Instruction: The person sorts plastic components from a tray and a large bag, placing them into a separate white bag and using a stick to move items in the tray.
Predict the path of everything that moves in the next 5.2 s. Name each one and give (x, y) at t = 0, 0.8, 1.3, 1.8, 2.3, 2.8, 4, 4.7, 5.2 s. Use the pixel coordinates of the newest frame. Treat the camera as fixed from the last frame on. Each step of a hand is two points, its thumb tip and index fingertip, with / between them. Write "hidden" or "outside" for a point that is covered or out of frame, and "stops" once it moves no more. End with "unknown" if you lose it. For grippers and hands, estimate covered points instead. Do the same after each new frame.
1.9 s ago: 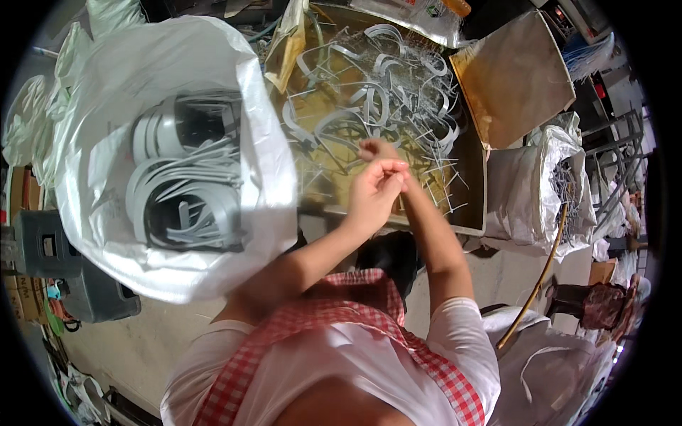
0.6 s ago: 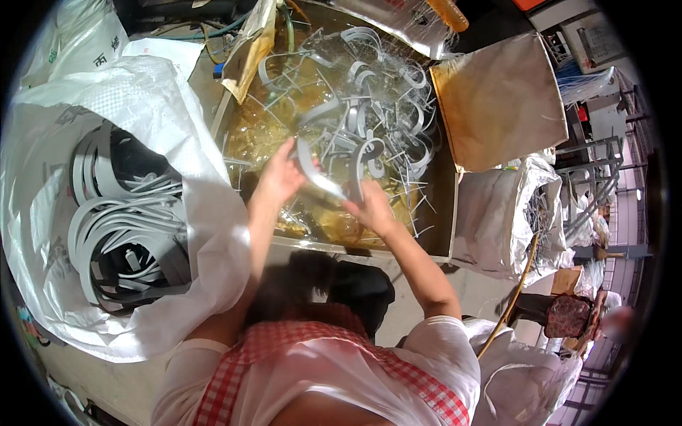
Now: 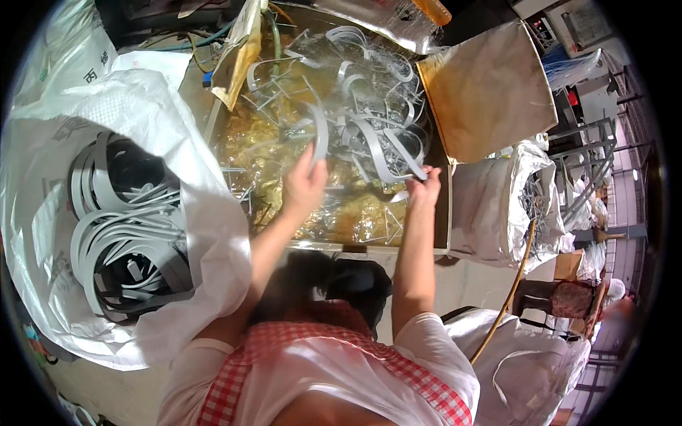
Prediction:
bunch of curved gray plastic handles: (370, 147) (376, 160) (340, 171) (381, 167) (382, 160) (358, 171) (337, 172) (334, 172) (288, 176)
left hand: (316, 161)/(314, 140) (344, 196)/(343, 185) (315, 157)/(318, 153) (335, 196)/(324, 200) (336, 178)/(338, 195) (312, 153)/(317, 166) (310, 149)/(311, 135) (342, 196)/(348, 184) (296, 154)/(304, 145)
right hand: (440, 168)/(431, 169) (435, 183)/(429, 183) (417, 161)/(408, 163) (450, 134)/(447, 137) (449, 170)/(445, 173) (450, 157)/(440, 159) (410, 159)/(404, 156) (357, 177)/(354, 152) (367, 223)/(369, 214)

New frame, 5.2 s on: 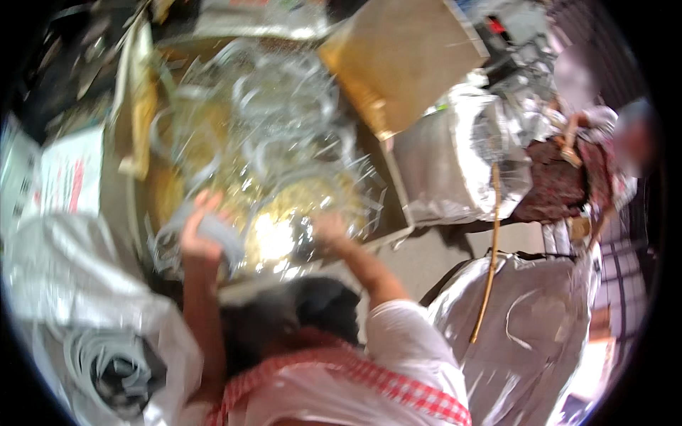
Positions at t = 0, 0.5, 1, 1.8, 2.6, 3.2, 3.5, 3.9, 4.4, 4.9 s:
bunch of curved gray plastic handles: (202, 234) (205, 189) (236, 203) (203, 197) (238, 215) (245, 232) (245, 177) (237, 157) (230, 146) (195, 139)
left hand: (198, 211)/(206, 194) (254, 226)/(247, 207) (252, 243)/(256, 208) (232, 211)/(226, 189) (257, 255)/(257, 221) (216, 242)/(242, 220) (198, 212)/(192, 177) (218, 213)/(189, 179) (215, 221)/(180, 183) (200, 217)/(183, 194)
right hand: (316, 229)/(315, 218) (296, 155)/(298, 154) (259, 155)/(263, 160) (306, 181)/(300, 182) (265, 200)/(246, 159) (265, 207)/(248, 182) (281, 172)/(282, 151) (272, 184)/(274, 171) (283, 175)/(271, 160) (303, 238)/(262, 171)

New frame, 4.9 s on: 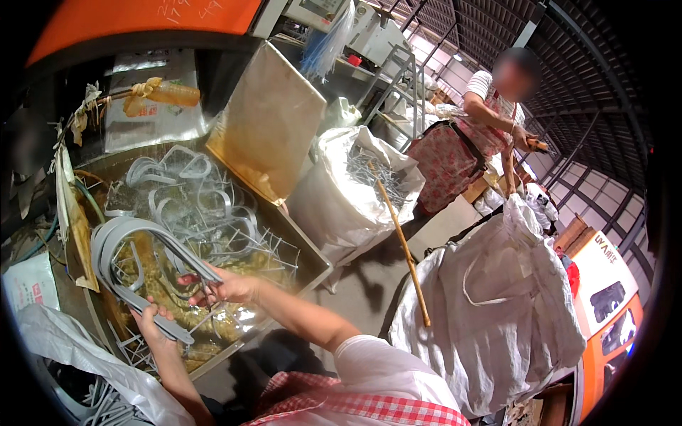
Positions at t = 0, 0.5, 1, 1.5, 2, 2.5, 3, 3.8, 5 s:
bunch of curved gray plastic handles: (133, 247) (127, 253) (195, 256) (72, 317) (74, 394) hidden hidden hidden hidden
bunch of curved gray plastic handles: hidden hidden hidden hidden hidden (183, 284) (183, 284) (174, 254) (166, 306)
left hand: (153, 307)/(135, 293) (147, 299)/(102, 291) (202, 320)/(144, 300) unknown
right hand: (222, 292)/(184, 259) (228, 286)/(213, 253) (227, 286)/(227, 279) (165, 408)/(126, 351) (79, 354)/(73, 338) (156, 367)/(147, 352) (206, 340)/(196, 325) (173, 282)/(183, 282) (189, 302)/(189, 298)

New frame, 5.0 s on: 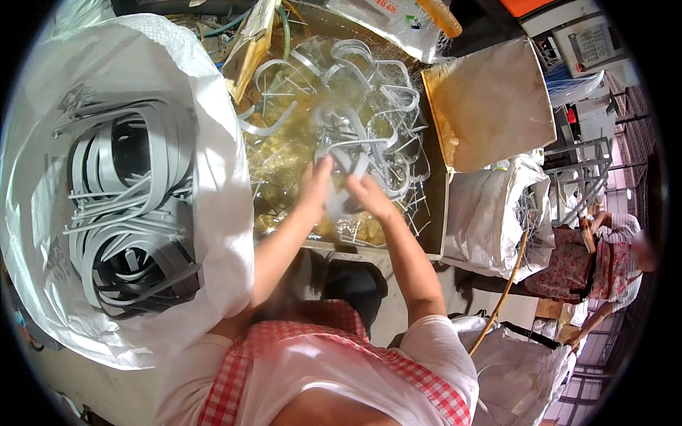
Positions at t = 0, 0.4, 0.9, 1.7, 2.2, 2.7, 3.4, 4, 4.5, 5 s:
bunch of curved gray plastic handles: (343, 170) (327, 178) (340, 174) (542, 119) (329, 183) (351, 183) (351, 117) (343, 108) (298, 105) (471, 221)
left hand: (332, 159)/(336, 160) (322, 156)/(338, 163) (346, 173)/(353, 166) (341, 167)/(336, 160) (342, 175)/(342, 168) (347, 221)/(360, 197) (326, 168)/(310, 142) (305, 159)/(297, 149) (287, 162)/(274, 154) (337, 266)/(273, 197)
right hand: (341, 181)/(339, 176) (328, 210)/(343, 176) (331, 214)/(358, 168) (554, 158)/(558, 146) (320, 218)/(348, 172) (362, 171)/(355, 135) (375, 155)/(382, 148) (368, 215)/(352, 199) (531, 193)/(556, 185) (443, 208)/(451, 175)

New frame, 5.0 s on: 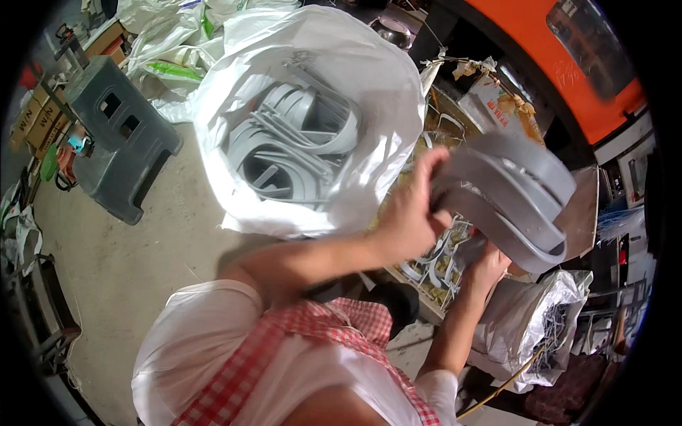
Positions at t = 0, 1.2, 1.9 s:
bunch of curved gray plastic handles: (506, 197) (307, 84) (358, 115)
left hand: (440, 210)/(436, 153) (314, 86)/(308, 88) (421, 244)/(427, 242)
right hand: (494, 223)/(502, 212) (419, 164)/(425, 150) (406, 262)/(415, 256)

